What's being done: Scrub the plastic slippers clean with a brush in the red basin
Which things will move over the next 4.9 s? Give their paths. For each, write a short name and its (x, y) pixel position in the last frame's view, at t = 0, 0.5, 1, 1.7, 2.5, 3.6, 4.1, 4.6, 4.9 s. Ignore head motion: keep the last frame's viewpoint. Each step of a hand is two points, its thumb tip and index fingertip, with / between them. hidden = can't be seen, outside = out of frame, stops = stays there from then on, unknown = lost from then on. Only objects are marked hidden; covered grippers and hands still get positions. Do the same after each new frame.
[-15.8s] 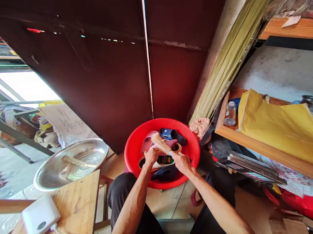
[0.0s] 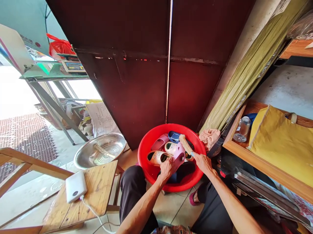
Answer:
long-handled scrub brush: (186, 146) (188, 156) (184, 160) (189, 156) (179, 161) (179, 159) (187, 152) (177, 162) (174, 165)
left hand: (173, 164)/(173, 161) (169, 164)/(170, 162) (168, 162)/(169, 159) (171, 164)/(167, 155) (176, 166)/(169, 155) (180, 171)/(177, 165) (174, 166)/(174, 162) (169, 161)/(168, 161) (172, 163)/(169, 164)
right hand: (195, 156)/(192, 154) (197, 169)/(192, 166) (196, 174)/(188, 168) (198, 167)/(195, 166) (193, 167)/(191, 168) (191, 166)/(188, 166) (194, 164)/(191, 159) (188, 179)/(184, 171) (186, 181)/(181, 174)

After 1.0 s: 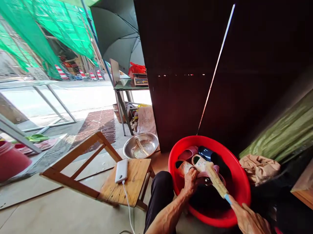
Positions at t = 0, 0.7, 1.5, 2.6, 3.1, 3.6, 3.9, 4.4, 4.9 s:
light pink plastic slipper: (207, 175) (208, 179) (216, 176) (216, 177) (212, 179) (208, 174) (204, 169) stops
long-handled scrub brush: (217, 183) (225, 179) (212, 182) (211, 179) (221, 174) (208, 182) (206, 184) (212, 175) (212, 178)
left hand: (197, 177)/(198, 174) (200, 181)/(197, 169) (206, 186)/(198, 170) (210, 195)/(207, 185) (203, 184)/(203, 179) (199, 177)/(197, 176) (202, 180)/(198, 180) (205, 187)/(203, 187) (209, 191)/(204, 188)
right hand: (234, 209)/(222, 194) (238, 200)/(232, 197) (231, 198)/(227, 196) (227, 194)/(222, 192) (230, 193)/(227, 184) (221, 210)/(216, 196) (219, 212)/(212, 199) (218, 185)/(213, 181) (218, 192)/(213, 185)

